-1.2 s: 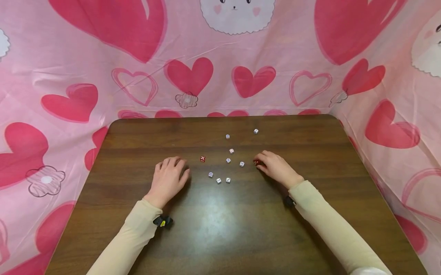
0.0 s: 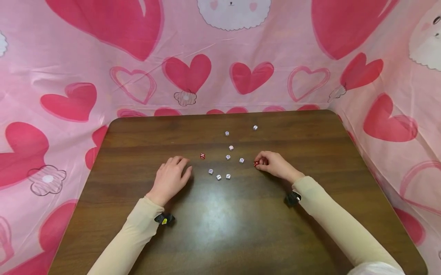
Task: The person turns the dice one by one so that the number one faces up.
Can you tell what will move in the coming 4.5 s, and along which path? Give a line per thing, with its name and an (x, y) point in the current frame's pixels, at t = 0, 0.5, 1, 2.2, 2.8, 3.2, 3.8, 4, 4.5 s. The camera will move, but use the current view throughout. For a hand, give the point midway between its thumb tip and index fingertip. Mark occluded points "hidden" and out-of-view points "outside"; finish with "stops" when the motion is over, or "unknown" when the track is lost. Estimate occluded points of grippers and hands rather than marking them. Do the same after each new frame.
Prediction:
red die: (256, 163) (257, 176) (257, 177) (257, 176) (257, 176) (258, 176) (257, 178) (257, 178) (254, 183)
red die: (202, 156) (202, 156) (202, 156) hidden (199, 161) (200, 169) (207, 185) (212, 189) (226, 188)
left hand: (189, 166) (192, 168) (195, 167) (202, 158) (200, 165) (200, 173) (207, 188) (212, 192) (227, 193)
right hand: (257, 166) (257, 179) (259, 180) (258, 179) (258, 179) (258, 179) (258, 180) (258, 181) (255, 186)

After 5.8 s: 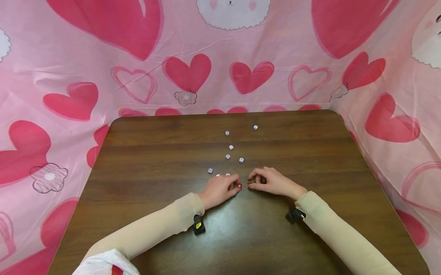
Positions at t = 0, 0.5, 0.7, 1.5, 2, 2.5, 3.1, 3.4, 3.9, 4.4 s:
white die: (256, 128) (256, 128) (256, 128) (257, 129) (257, 131) (258, 144) (260, 160) (260, 170) (258, 184) (257, 185)
left hand: (240, 189) (240, 190) (240, 190) (240, 191) (240, 191) (240, 191) (240, 190) (239, 190) (240, 190) (228, 185)
right hand: (250, 184) (259, 141) (261, 129) (256, 130) (258, 132) (259, 146) (260, 164) (260, 174) (259, 188) (258, 189)

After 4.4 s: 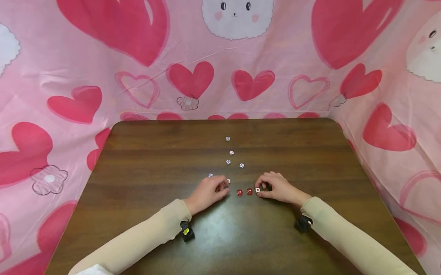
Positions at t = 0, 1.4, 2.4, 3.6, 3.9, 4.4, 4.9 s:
white die: (211, 175) (208, 175) (210, 186) (233, 193) stops
left hand: (229, 190) (210, 178) (211, 190) (235, 197) stops
right hand: (258, 194) (258, 193) (258, 193) (252, 166) (243, 164) stops

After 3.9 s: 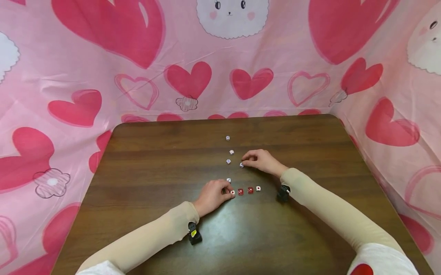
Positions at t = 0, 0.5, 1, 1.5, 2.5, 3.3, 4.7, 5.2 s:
white die: (242, 164) (243, 163) (246, 164) (251, 170) (264, 187) stops
left hand: (234, 196) (235, 196) (235, 196) (234, 196) (231, 192) (219, 183) stops
right hand: (243, 163) (242, 166) (245, 166) (251, 173) (265, 191) stops

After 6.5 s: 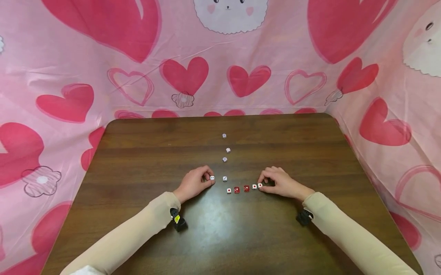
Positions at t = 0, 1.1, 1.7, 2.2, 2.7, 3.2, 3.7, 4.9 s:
white die: (212, 178) (213, 177) (213, 177) (214, 178) (217, 177) (220, 172) (219, 174) (217, 176)
left hand: (213, 181) (212, 180) (214, 181) (213, 179) (213, 182) (217, 173) (219, 176) (218, 180)

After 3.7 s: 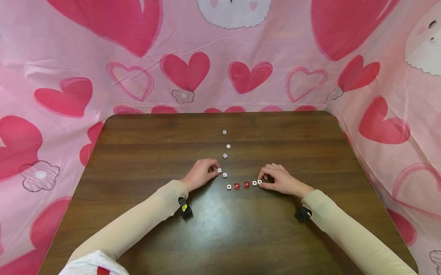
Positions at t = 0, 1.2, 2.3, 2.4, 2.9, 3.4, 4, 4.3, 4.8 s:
white die: (219, 170) (217, 173) (220, 187) stops
left hand: (219, 173) (219, 177) (221, 191) stops
right hand: (260, 185) (260, 185) (256, 165) (253, 158) (233, 143) (227, 148) (228, 149) (229, 150) (231, 151)

